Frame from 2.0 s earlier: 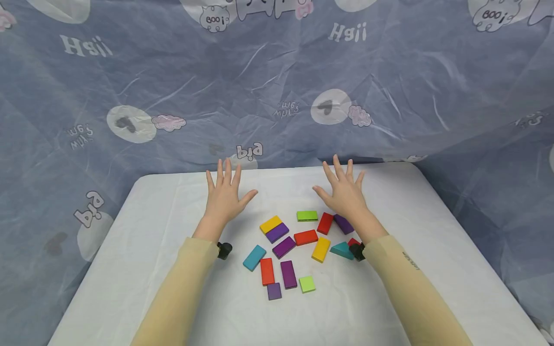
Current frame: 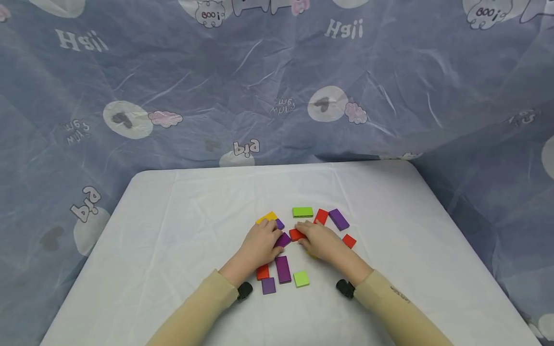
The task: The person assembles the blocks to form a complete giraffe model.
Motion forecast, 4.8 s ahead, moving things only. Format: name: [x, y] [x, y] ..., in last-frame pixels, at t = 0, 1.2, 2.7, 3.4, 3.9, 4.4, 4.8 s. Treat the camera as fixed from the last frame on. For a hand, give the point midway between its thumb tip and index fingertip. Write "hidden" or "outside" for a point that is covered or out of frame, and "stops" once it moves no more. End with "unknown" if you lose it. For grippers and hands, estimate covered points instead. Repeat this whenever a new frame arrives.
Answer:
dark purple rectangular block: [283, 240] [279, 245] [277, 248] stops
red rectangular block: [297, 235] [297, 244] stops
violet rectangular block: [280, 224] [280, 224] [280, 224] [277, 224] [275, 227] [276, 232] [277, 237]
left hand: [289, 241] [287, 246] [285, 249] [281, 235] [280, 231] [281, 233] [282, 237]
right hand: [303, 234] [304, 243] [302, 247] stops

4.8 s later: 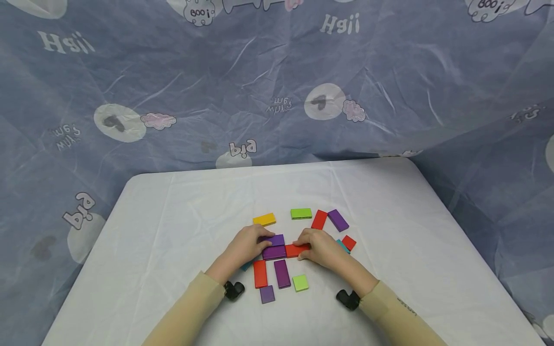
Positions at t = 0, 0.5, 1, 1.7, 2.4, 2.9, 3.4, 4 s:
yellow rectangular block: [264, 219] [264, 219] [267, 219] [266, 220] [279, 225] [286, 228] [291, 229] [290, 229]
left hand: [280, 240] [280, 239] [270, 221] [269, 222] [282, 226] [284, 229] [288, 235] [284, 248]

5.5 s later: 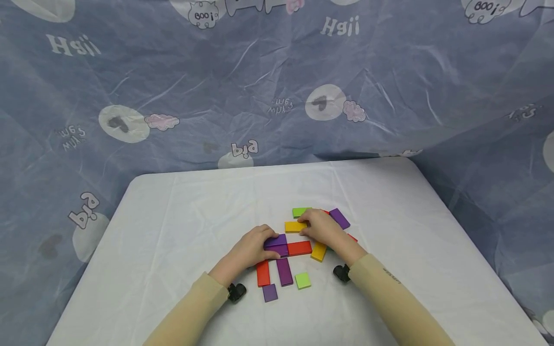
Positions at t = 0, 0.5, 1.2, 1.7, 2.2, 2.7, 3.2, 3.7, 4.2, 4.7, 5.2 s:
yellow rectangular block: [295, 227] [300, 229] [296, 237] stops
red rectangular block: [263, 274] [263, 274] [263, 274] [263, 274] [263, 274] [263, 274] [263, 274] [263, 274] [263, 276] [274, 282] [276, 279]
purple square block: [270, 293] [270, 293] [270, 293] [270, 293] [270, 293] [270, 293] [270, 293] [270, 293] [270, 293] [278, 305] [281, 305]
left hand: [286, 247] [285, 247] [285, 247] [285, 247] [286, 248] [286, 249] [286, 246] [267, 264] [267, 275] [278, 283] [281, 278]
right hand: [305, 228] [310, 231] [306, 236] [304, 244] stops

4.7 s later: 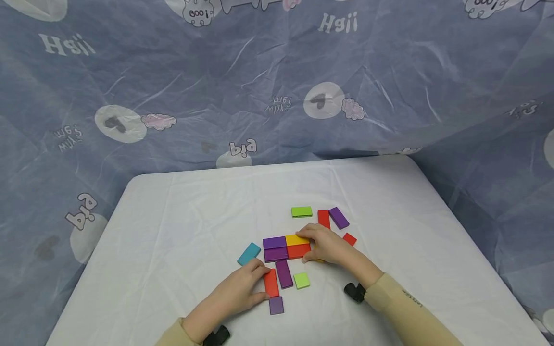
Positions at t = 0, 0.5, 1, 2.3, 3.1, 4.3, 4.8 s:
dark purple rectangular block: [284, 274] [284, 274] [284, 274] [284, 274] [284, 274] [301, 275] [310, 271]
light green square block: [301, 280] [301, 280] [301, 280] [301, 280] [301, 280] [312, 277] [322, 273]
left hand: [276, 283] [279, 279] [277, 275] [288, 261] stops
right hand: [304, 247] [304, 247] [304, 247] [304, 247] [303, 246] [306, 279] [315, 276]

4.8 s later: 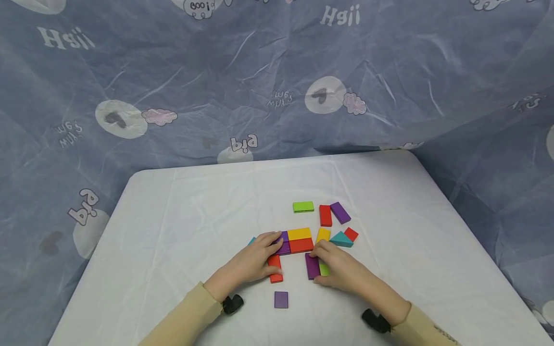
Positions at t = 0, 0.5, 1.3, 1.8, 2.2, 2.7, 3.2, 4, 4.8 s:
light green square block: [324, 268] [324, 268] [324, 268] [324, 268] [328, 268] [329, 271] [325, 286] [316, 284] [315, 282]
right hand: [317, 271] [318, 269] [318, 266] [317, 267] [329, 270] [334, 276] [330, 291] [323, 290] [321, 284]

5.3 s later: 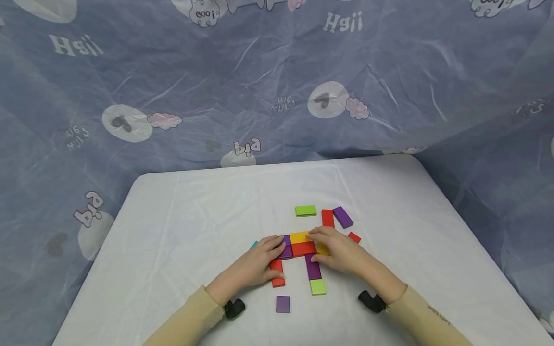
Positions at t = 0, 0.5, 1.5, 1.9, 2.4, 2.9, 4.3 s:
right hand: [315, 250] [312, 243] [313, 268] [314, 270] [315, 271] [315, 272] [315, 267]

